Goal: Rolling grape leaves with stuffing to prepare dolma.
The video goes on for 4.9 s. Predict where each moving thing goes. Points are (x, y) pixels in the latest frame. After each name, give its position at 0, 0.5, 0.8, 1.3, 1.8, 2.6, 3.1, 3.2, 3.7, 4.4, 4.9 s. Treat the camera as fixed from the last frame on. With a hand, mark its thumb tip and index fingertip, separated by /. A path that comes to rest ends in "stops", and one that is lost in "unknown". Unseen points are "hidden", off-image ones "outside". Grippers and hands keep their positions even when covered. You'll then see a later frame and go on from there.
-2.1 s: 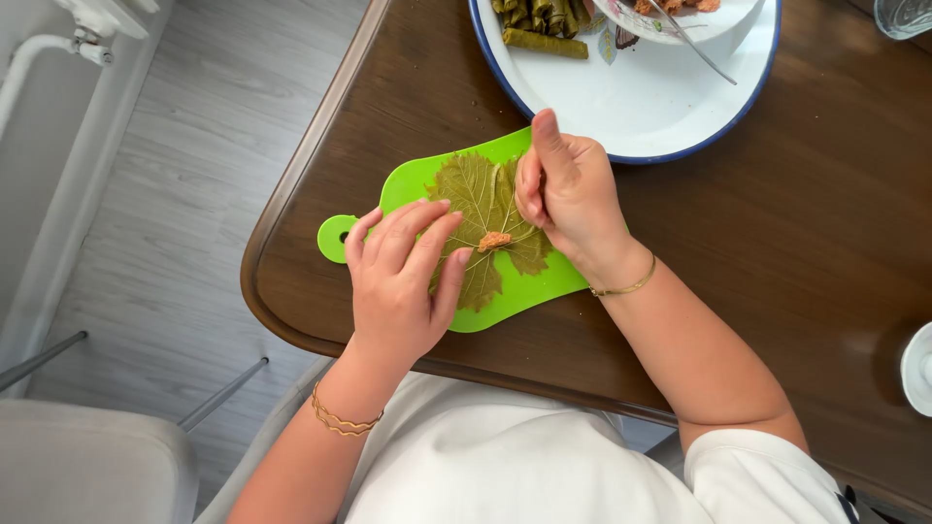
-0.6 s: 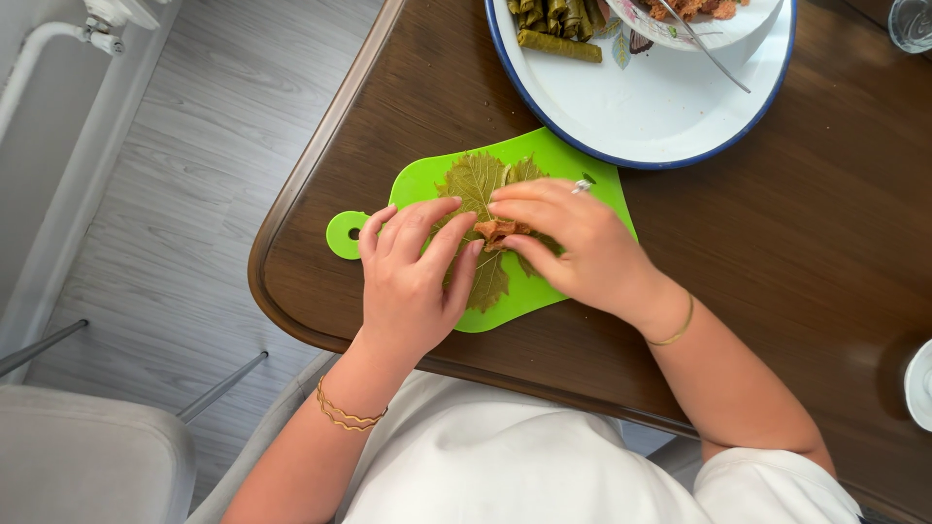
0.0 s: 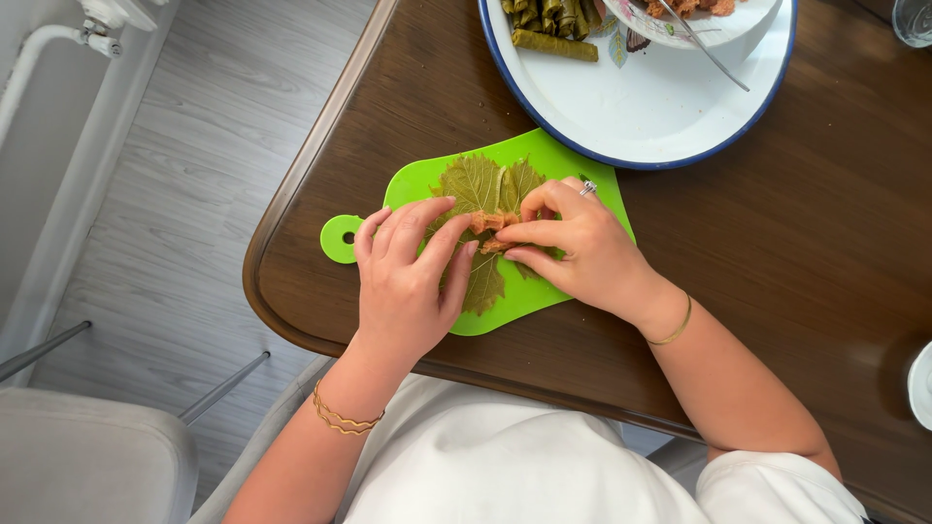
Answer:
main portion of orange stuffing: (495, 221) (494, 224) (490, 227) (484, 223) (493, 243) (487, 247) (478, 252) (466, 254) (461, 257) (482, 246) (498, 238)
small lump of orange stuffing: (492, 246) (593, 195) hidden hidden hidden (593, 210) stops
left hand: (468, 245)/(466, 218) (466, 247)/(465, 221) (452, 238)/(437, 195) (466, 243)/(459, 205) (475, 258)/(477, 241) (473, 253)/(476, 234) (466, 261)/(463, 249) (464, 265)/(455, 243) (453, 263)/(456, 248) (432, 270)/(450, 232) (475, 250)/(480, 230)
right hand: (511, 263)/(503, 240) (603, 208)/(602, 194) (540, 235)/(540, 206) (512, 240)/(499, 202) (505, 266)/(494, 223) (492, 263)/(483, 231) (483, 264)/(476, 245) (481, 262)/(475, 242) (469, 269)/(463, 247) (467, 265)/(462, 243) (500, 251)/(496, 221)

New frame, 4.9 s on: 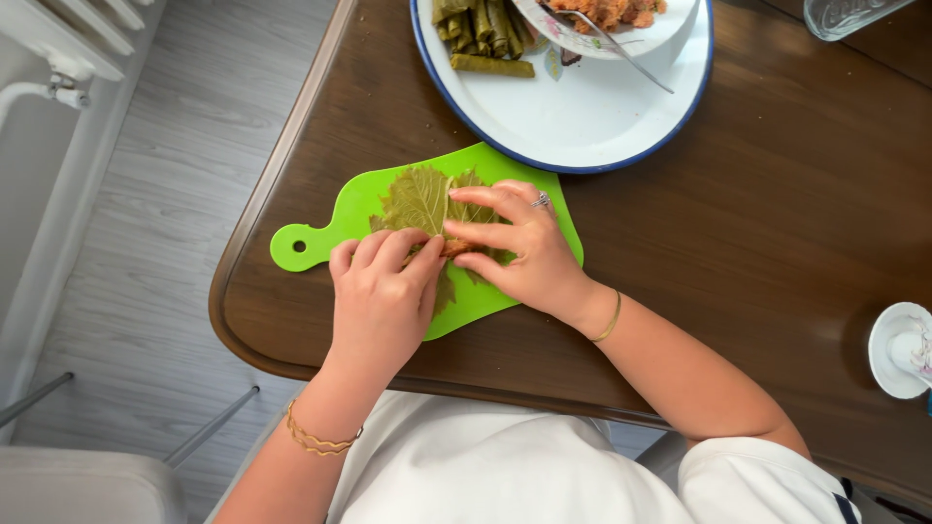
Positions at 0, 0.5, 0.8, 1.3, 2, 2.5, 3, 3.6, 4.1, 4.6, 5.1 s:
main portion of orange stuffing: (453, 247) (456, 244) (459, 238) (455, 242) (432, 255) (431, 260) (457, 251) stops
left hand: (436, 262)/(439, 242) (445, 254)/(449, 232) (445, 256)/(449, 235) (446, 259)/(445, 239) (421, 270)/(411, 239) (387, 264)/(400, 219) (431, 322)/(428, 300) (413, 276)/(397, 255) (429, 282)/(432, 250) (435, 278)/(429, 246) (451, 280)/(453, 264)
right hand: (461, 261)/(453, 232) (465, 250)/(466, 240) (468, 254)/(462, 231) (463, 255)/(459, 239) (455, 259)/(446, 253) (444, 258)/(434, 192) (505, 248)/(492, 233) (446, 257)/(441, 247) (440, 248)/(441, 224) (488, 233)/(474, 220) (489, 272)/(480, 258)

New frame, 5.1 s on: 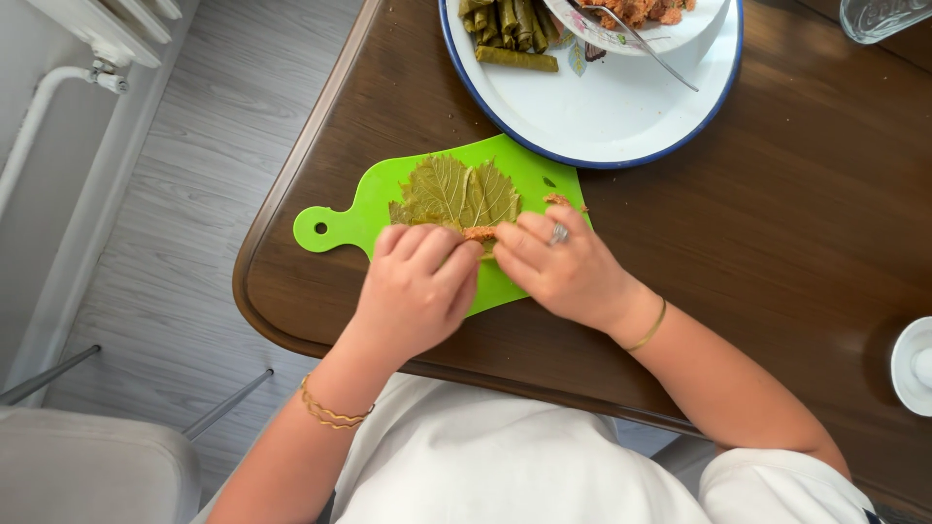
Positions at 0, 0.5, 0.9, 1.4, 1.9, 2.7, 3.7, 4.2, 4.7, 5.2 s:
grape leaf for one dolma: (459, 208) (443, 202) (448, 200) (448, 198) (439, 196) (439, 196) (434, 217) (441, 208) stops
left hand: (472, 265)/(476, 250) (478, 266)/(485, 227) (480, 274)/(489, 219) (482, 267)/(490, 219) (475, 267)/(486, 222) (477, 268)/(480, 221) (398, 244)/(370, 246) (413, 233)/(397, 226) (415, 224)/(398, 224) (419, 242)/(404, 215)
right hand: (510, 261)/(502, 246) (496, 213)/(478, 199) (527, 229)/(509, 213) (509, 206)/(521, 192) (490, 209)/(493, 195) (537, 242)/(496, 228) (490, 234)/(458, 214) (474, 273)/(432, 251) stops

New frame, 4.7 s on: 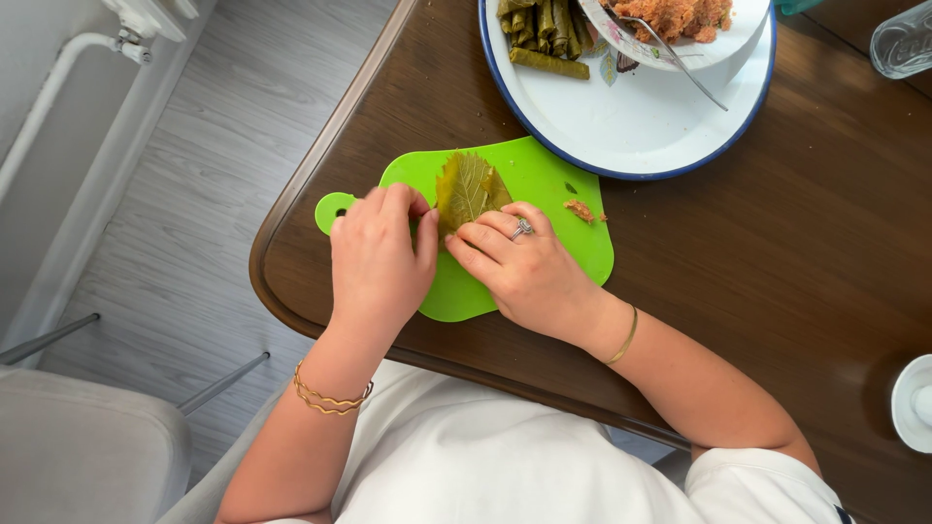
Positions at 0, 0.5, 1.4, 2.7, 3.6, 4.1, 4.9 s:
left hand: (434, 214)/(417, 213) (436, 233)/(423, 205) (428, 229)/(416, 211) (431, 229)/(418, 219) (463, 263)/(477, 233) (468, 242)/(473, 224) (462, 242)/(465, 233)
right hand: (488, 267)/(452, 241) (487, 267)/(451, 243) (487, 268)/(451, 242) (487, 268)/(451, 242) (532, 245)/(516, 231) (500, 245)/(490, 224) (486, 238)/(492, 231)

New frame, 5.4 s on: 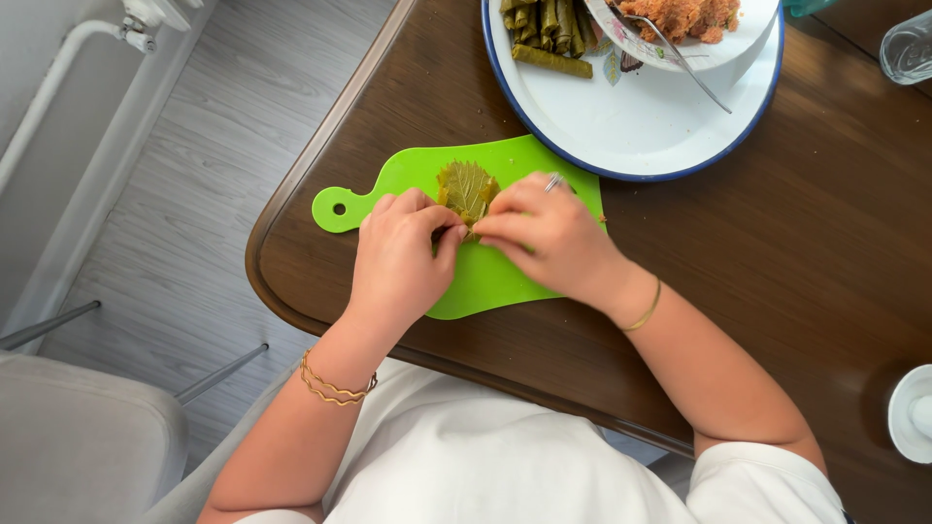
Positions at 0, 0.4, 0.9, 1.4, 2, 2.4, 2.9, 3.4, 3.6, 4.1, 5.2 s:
grape leaf for one dolma: (467, 199) (472, 198) (469, 197) (471, 194) (476, 195) (474, 190) (466, 190) (474, 187) (462, 180) hidden (538, 74)
left hand: (459, 231)/(454, 227) (462, 238)/(467, 215) (464, 238)/(465, 223) (467, 230)/(467, 218) (465, 215)/(463, 214) (466, 223)/(465, 211) (452, 231)/(466, 207) (453, 227)/(466, 196) (446, 224)/(456, 185) (444, 216)/(445, 157) (459, 211)/(458, 161)
right hand: (486, 243)/(481, 229) (484, 245)/(480, 228) (486, 233)/(480, 220) (486, 233)/(486, 221) (484, 239)/(482, 224) (483, 222)/(482, 207) (477, 213)/(479, 205) (495, 252)/(480, 206) (474, 264)/(472, 191) (465, 234)/(462, 150) (549, 85)/(552, 74)

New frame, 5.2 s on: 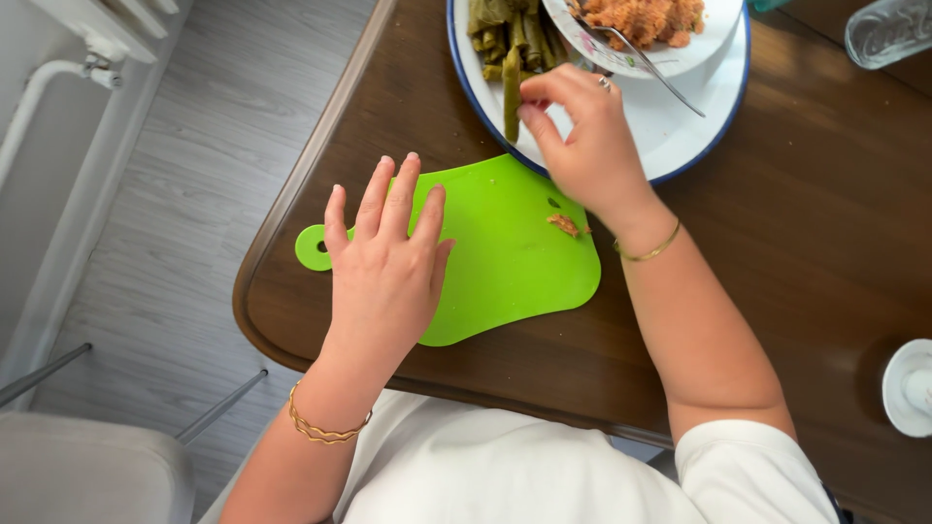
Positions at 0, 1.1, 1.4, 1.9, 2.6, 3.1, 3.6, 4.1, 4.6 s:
bunch of grape leaves: (497, 12) outside outside outside (515, 112) (518, 116) (569, 100) (573, 102) (570, 112)
left hand: (441, 243)/(436, 194) (437, 238)/(433, 198) (443, 231)/(438, 184) (504, 132)/(492, 77) (479, 92)/(520, 94) (496, 107)/(480, 94) (558, 63)/(529, 72) (552, 118)/(546, 110) (509, 135)/(513, 132)
right hand: (520, 110)/(523, 99) outside outside outside (557, 119)/(557, 93) (551, 140)/(579, 121) (570, 120)/(603, 95) (578, 128)/(610, 94) (590, 124)/(634, 84)

